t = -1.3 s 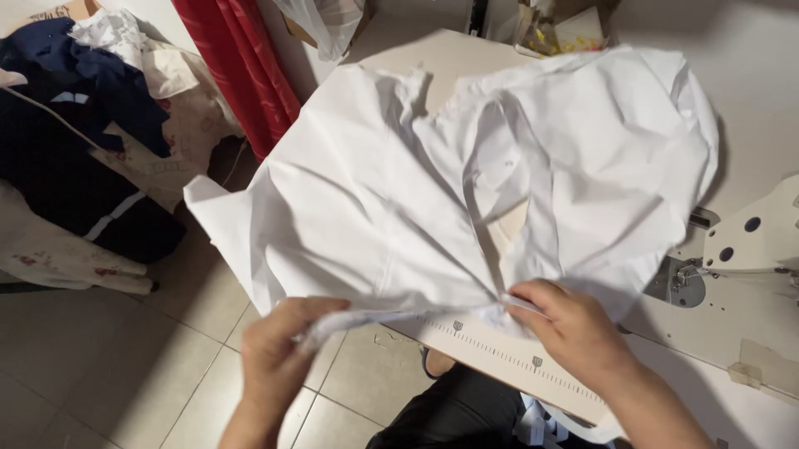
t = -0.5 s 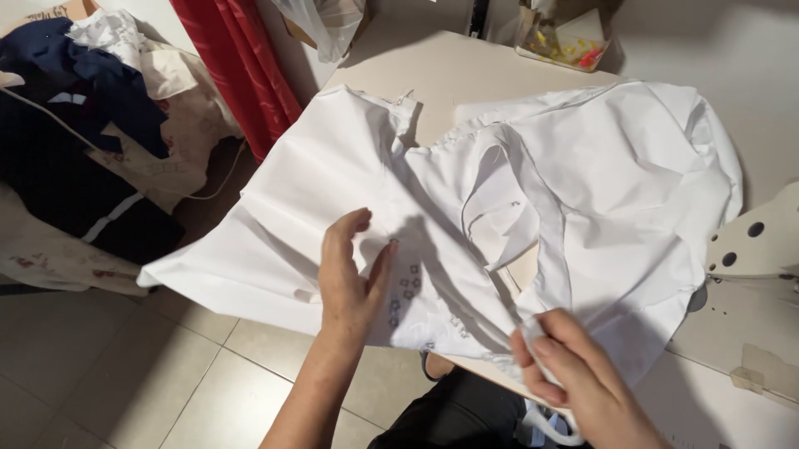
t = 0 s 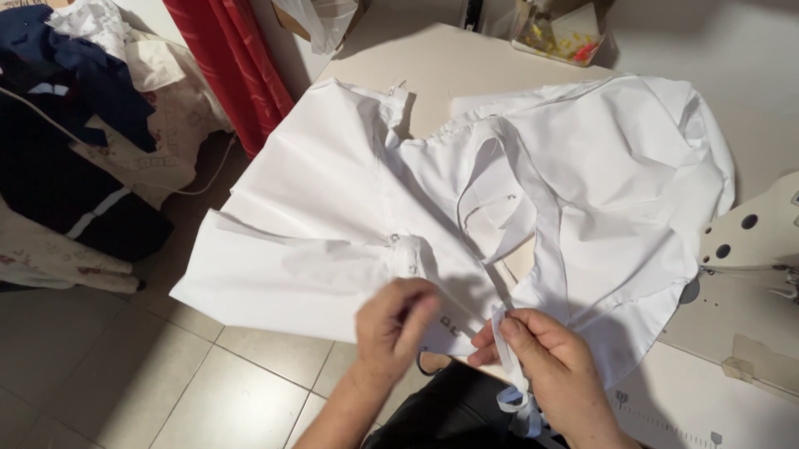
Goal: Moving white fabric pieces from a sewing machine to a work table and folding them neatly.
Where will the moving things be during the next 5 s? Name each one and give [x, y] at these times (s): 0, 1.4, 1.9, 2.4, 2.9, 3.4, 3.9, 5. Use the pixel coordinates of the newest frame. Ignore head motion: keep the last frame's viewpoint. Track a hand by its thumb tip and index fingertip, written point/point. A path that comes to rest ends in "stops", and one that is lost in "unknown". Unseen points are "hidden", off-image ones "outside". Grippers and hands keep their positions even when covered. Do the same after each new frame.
white garment: [462, 224] [462, 224] [462, 224] [462, 224] [462, 224] [462, 224] [506, 200] [534, 237]
narrow white binding strip: [509, 355] [474, 325] [474, 321] [467, 312] [473, 334] [483, 333] hidden hidden
left hand: [432, 301]/[434, 291] [465, 319]/[461, 324] [462, 318]/[460, 323] [465, 320]/[462, 327] [475, 339]/[475, 328] [482, 342]/[481, 334] [655, 214]/[668, 206] [511, 222]/[507, 212]
right hand: [503, 323]/[487, 332] [470, 344]/[479, 319] [485, 337]/[490, 318] [474, 333]/[478, 317] [483, 346]/[477, 335] [498, 342]/[498, 338] [565, 351]/[577, 316] [620, 378]/[621, 367]

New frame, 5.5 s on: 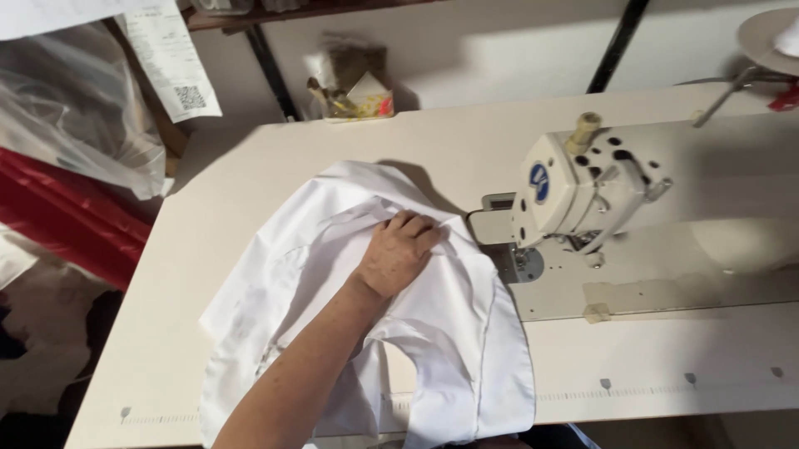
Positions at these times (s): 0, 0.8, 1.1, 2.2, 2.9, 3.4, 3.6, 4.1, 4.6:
white garment: [375, 306] [394, 318] [354, 347] [364, 430] [437, 348] [424, 330] [426, 330] [436, 337] [435, 337]
narrow white binding strip: hidden [625, 281] hidden hidden [536, 343] [539, 328] [543, 327] [585, 319] [557, 303]
left hand: [430, 251]/[440, 236] [314, 245]/[301, 273] [314, 251]/[312, 275] [529, 367]/[490, 386] [523, 263]/[526, 286] [520, 296]/[519, 295] [525, 304]/[529, 292] [542, 291]/[530, 297] [554, 299]/[545, 310]

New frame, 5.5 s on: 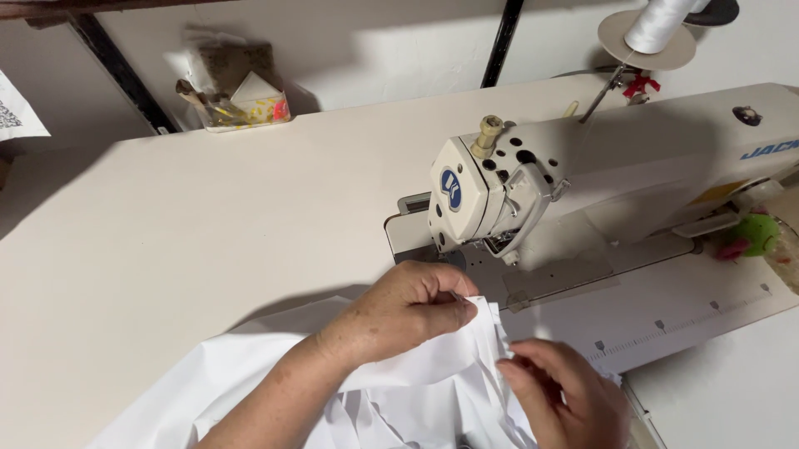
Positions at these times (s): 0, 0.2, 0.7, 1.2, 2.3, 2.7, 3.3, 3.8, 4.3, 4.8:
narrow white binding strip: [497, 337] [492, 325] [485, 323] [487, 324] [482, 329] [482, 335] [487, 336] stops
left hand: [475, 310]/[479, 314] [474, 313]/[483, 318] [469, 309]/[483, 313] [475, 325]/[484, 326] [489, 317]/[485, 317] [480, 306]/[480, 300] [481, 308]/[482, 304] [481, 304]/[480, 297] [483, 308]/[485, 302] [477, 308]/[484, 304]
right hand: [505, 364]/[510, 355] [475, 346]/[500, 336] [481, 334]/[493, 334] [497, 334]/[500, 337] [489, 342]/[493, 333] [491, 370]/[495, 358] [497, 368]/[507, 369] [499, 373]/[517, 357] [501, 372]/[507, 349] [499, 376]/[498, 349]

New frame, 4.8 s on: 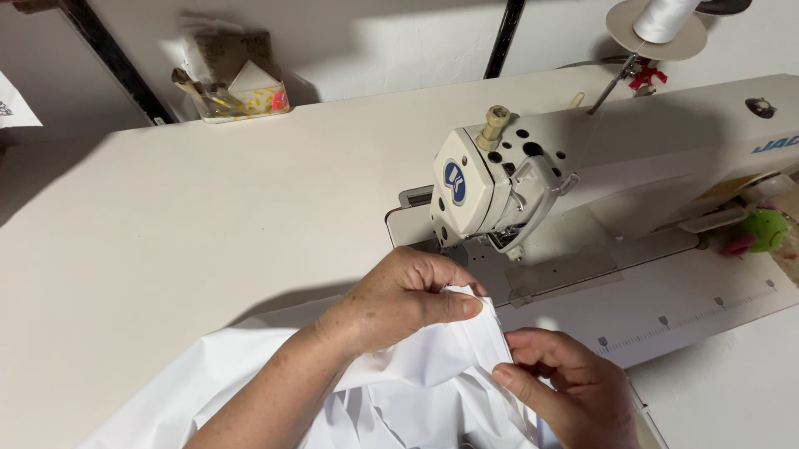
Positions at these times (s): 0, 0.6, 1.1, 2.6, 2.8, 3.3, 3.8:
right hand: [499, 374]/[499, 347] [500, 370]/[502, 361] [496, 375]/[499, 359] [494, 377]/[499, 366] stops

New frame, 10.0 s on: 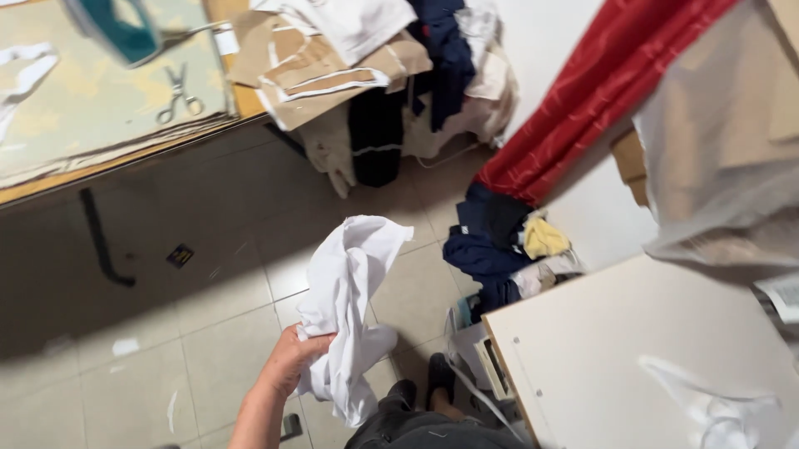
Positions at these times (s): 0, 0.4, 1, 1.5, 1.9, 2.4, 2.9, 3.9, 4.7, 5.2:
white garment: [347, 312] [324, 321] [210, 292] [5, 281] outside outside outside stops
flat white fabric strip: [20, 82] [20, 82] [20, 82] [20, 82] [20, 82] [20, 82] [20, 82] outside outside outside
left hand: [336, 343]/[337, 327] [296, 365]/[296, 354] [111, 317]/[125, 299] outside outside outside outside outside outside outside

